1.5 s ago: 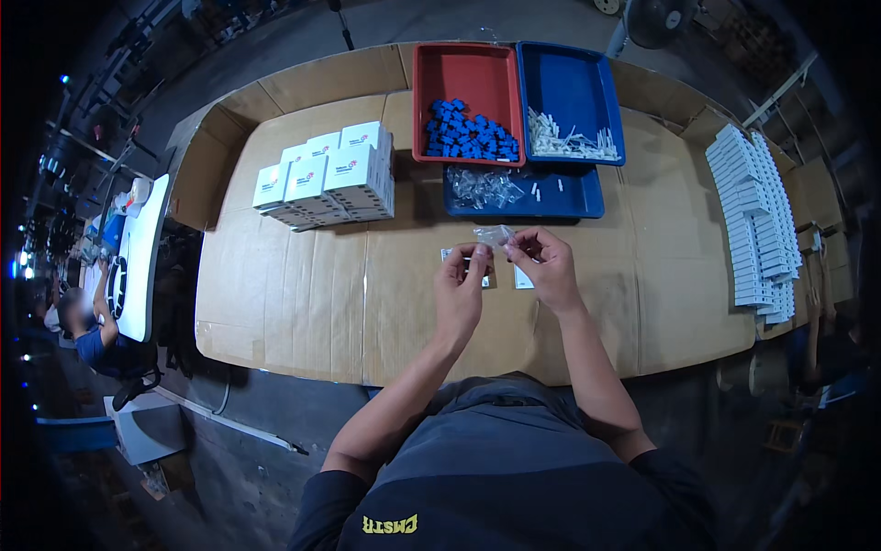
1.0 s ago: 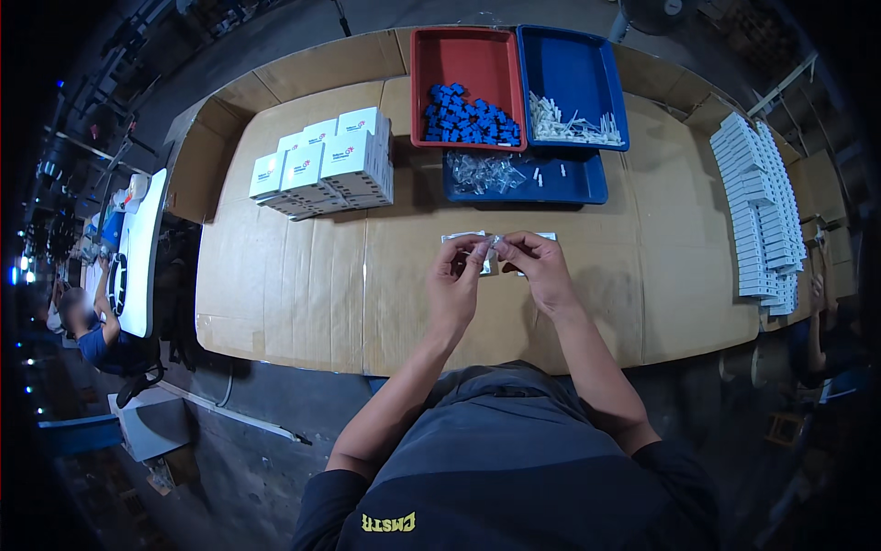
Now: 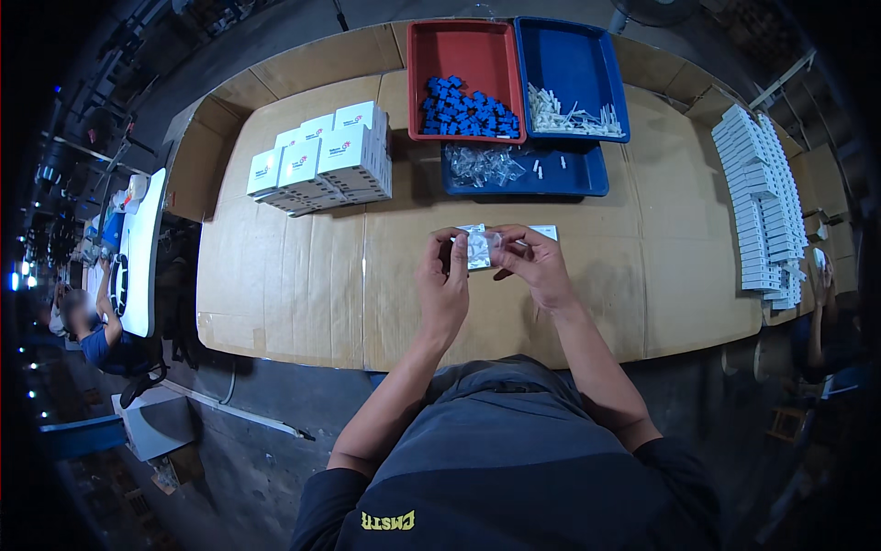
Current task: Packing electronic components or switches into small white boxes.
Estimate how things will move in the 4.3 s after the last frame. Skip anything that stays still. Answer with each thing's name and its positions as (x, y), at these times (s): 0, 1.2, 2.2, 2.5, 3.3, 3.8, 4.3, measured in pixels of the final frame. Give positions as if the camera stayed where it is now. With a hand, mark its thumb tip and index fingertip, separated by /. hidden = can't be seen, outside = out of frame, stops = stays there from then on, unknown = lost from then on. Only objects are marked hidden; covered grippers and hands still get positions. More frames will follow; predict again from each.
small clear plastic bag: (480, 244) (486, 259) (484, 260) (483, 278) (481, 275) (480, 283) (477, 294)
left hand: (462, 238)/(467, 240) (494, 277)/(487, 246) (493, 265)/(487, 252) (479, 256)/(495, 264) (475, 255)/(493, 266) (470, 264)/(493, 271) (475, 272)/(494, 279)
right hand: (500, 246)/(499, 240) (497, 255)/(498, 252) (505, 261)/(500, 255) (497, 272)/(497, 265) (498, 271)/(497, 271) (494, 285)/(490, 281) (550, 173)/(547, 171)

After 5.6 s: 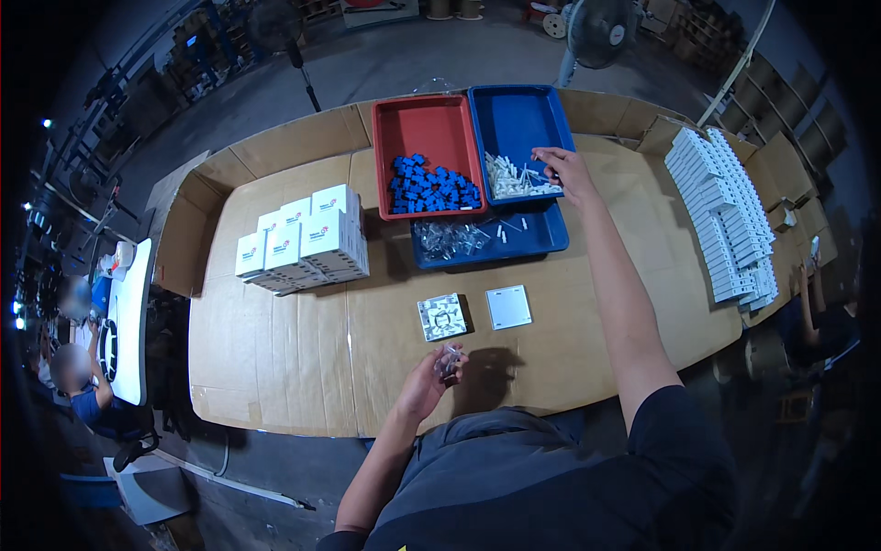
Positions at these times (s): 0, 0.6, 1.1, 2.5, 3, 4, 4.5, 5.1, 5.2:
small clear plastic bag: (449, 362) (458, 342) (457, 346) (455, 347) (446, 341) (454, 356) (456, 362) stops
small fastener: (535, 156) (465, 325) hidden hidden hidden hidden hidden hidden hidden
small fastener: hidden hidden hidden hidden (478, 299) (452, 342) hidden hidden hidden
left hand: (437, 348)/(458, 347) (446, 329)/(467, 327) (446, 332)/(466, 335) (438, 334)/(465, 330) (427, 329)/(455, 321) (444, 339)/(464, 341) (446, 343)/(465, 343) (450, 346)/(467, 347) (453, 348)/(471, 351)
right hand: (541, 154)/(534, 152) (473, 318)/(471, 312) (457, 337)/(450, 341) (538, 169)/(539, 168) (481, 296)/(475, 292) (464, 348)/(454, 345) (457, 351)/(450, 359) stops

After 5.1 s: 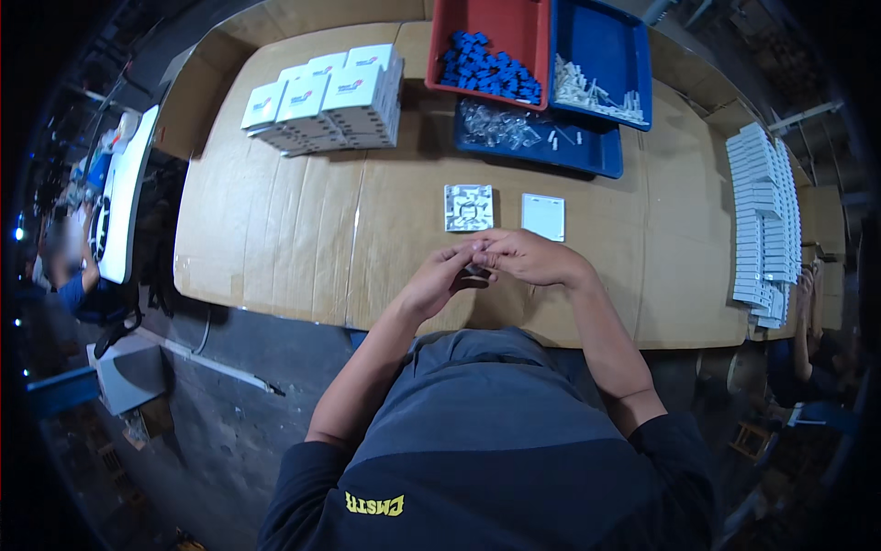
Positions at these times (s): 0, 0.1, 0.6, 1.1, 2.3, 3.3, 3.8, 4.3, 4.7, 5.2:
white plastic wall plug: hidden hidden hidden hidden hidden hidden hidden hidden (605, 98) (582, 129)
right hand: (479, 260)/(468, 259) (481, 257)/(471, 257) (600, 105)/(601, 104) (595, 91)/(600, 93) (490, 254)/(488, 248) (477, 267)/(476, 267) (495, 261)/(496, 256) (612, 95)/(611, 89) (604, 99)/(606, 92) (583, 138)/(581, 129)

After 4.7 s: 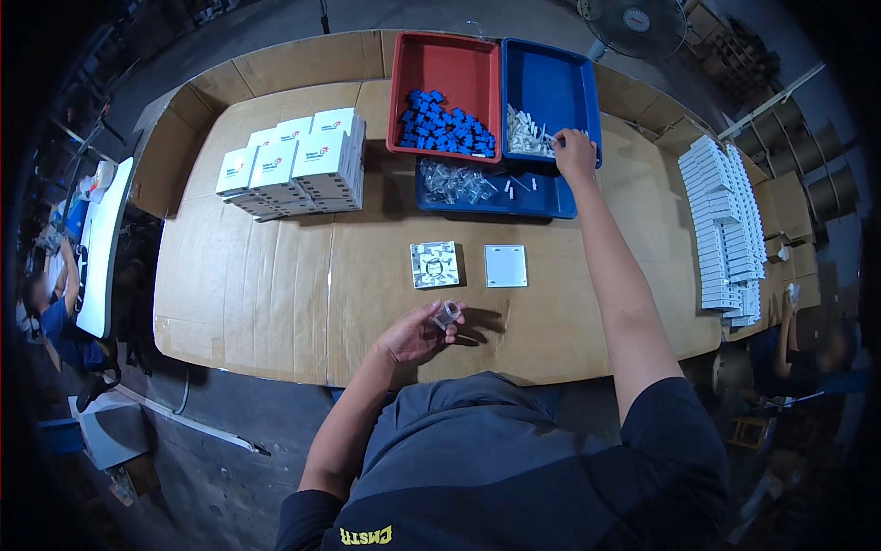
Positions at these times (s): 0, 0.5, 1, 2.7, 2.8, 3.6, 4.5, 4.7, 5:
small clear plastic bag: (445, 315) (443, 317) (446, 316) (442, 317) (443, 317) (436, 294) (438, 304) (438, 297) (443, 291)
white plastic wall plug: (556, 142) (535, 179) (463, 301) hidden hidden hidden hidden hidden hidden
thin white cable tie: hidden hidden hidden (576, 151) (576, 150) (490, 244) (440, 291) hidden hidden
left hand: (436, 300)/(461, 307) (434, 298)/(461, 305) (438, 300)/(458, 311) (434, 302)/(460, 307) (434, 302)/(459, 307) (419, 281)/(448, 275) (423, 287)/(450, 289) (431, 288)/(455, 291) (442, 294)/(444, 288)
right hand: (555, 143)/(557, 135) (537, 187)/(534, 178) (473, 298)/(468, 289) (575, 149)/(574, 144) (574, 148)/(573, 143) (513, 231)/(511, 222) (448, 301)/(444, 298) stops

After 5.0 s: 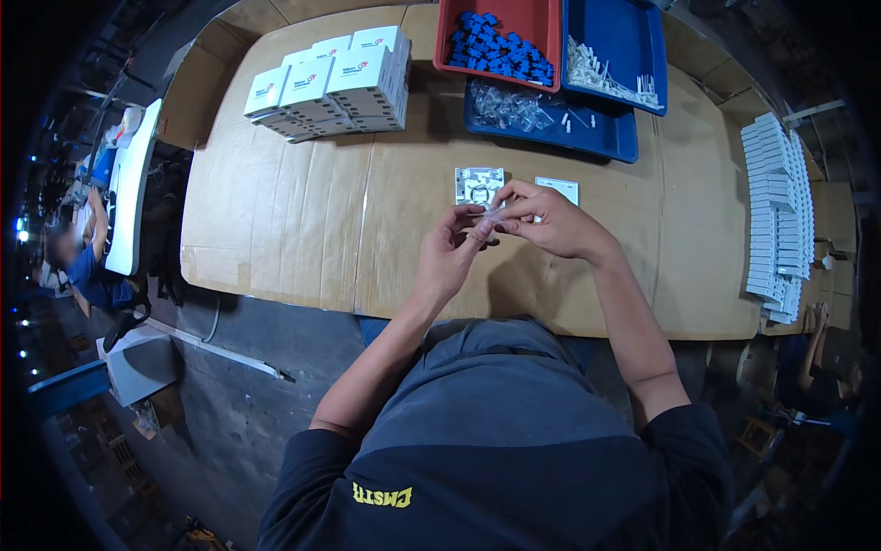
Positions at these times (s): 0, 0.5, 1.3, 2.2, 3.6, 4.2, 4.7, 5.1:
left hand: (488, 222)/(490, 216) (482, 224)/(479, 219) (483, 218)/(484, 214) (479, 215)/(480, 208) (465, 209)/(475, 209) (468, 215)/(471, 209) (475, 225)/(476, 208) (478, 227)/(477, 209)
right hand: (501, 229)/(493, 222) (506, 233)/(513, 225) (504, 230)/(504, 218) (500, 212)/(496, 208) (499, 220)/(494, 216) (502, 227)/(501, 212) (494, 231)/(497, 211) (499, 222)/(504, 205)

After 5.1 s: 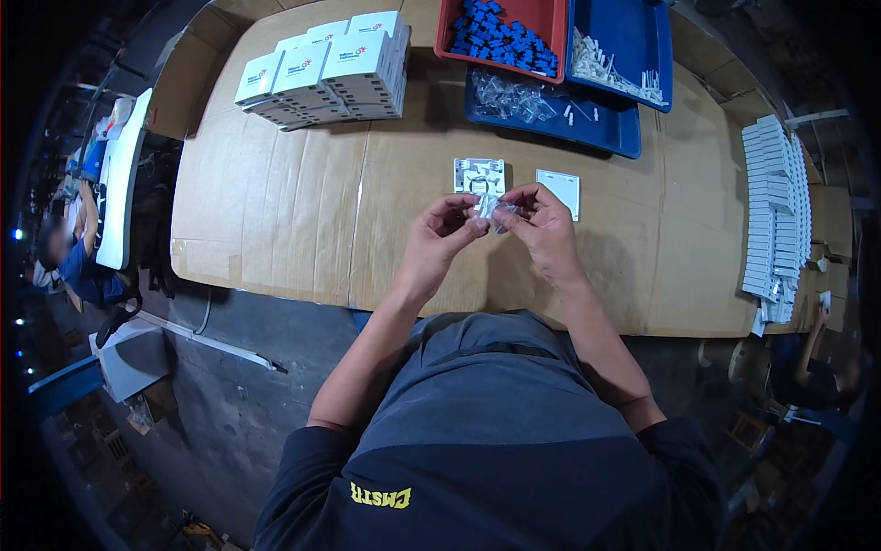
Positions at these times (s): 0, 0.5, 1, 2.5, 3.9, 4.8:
small clear plastic bag: (493, 209) (482, 209) (487, 208) (475, 212) (477, 189) (479, 191)
left hand: (477, 220)/(476, 201) (466, 216)/(466, 201) (465, 213)/(471, 207) (480, 225)/(470, 202) (456, 195)/(463, 182) (465, 219)/(466, 197)
right hand: (499, 216)/(504, 199) (491, 223)/(494, 202) (500, 218)/(498, 196) (496, 227)/(490, 213) (493, 185)/(492, 180) (498, 192)/(499, 191)

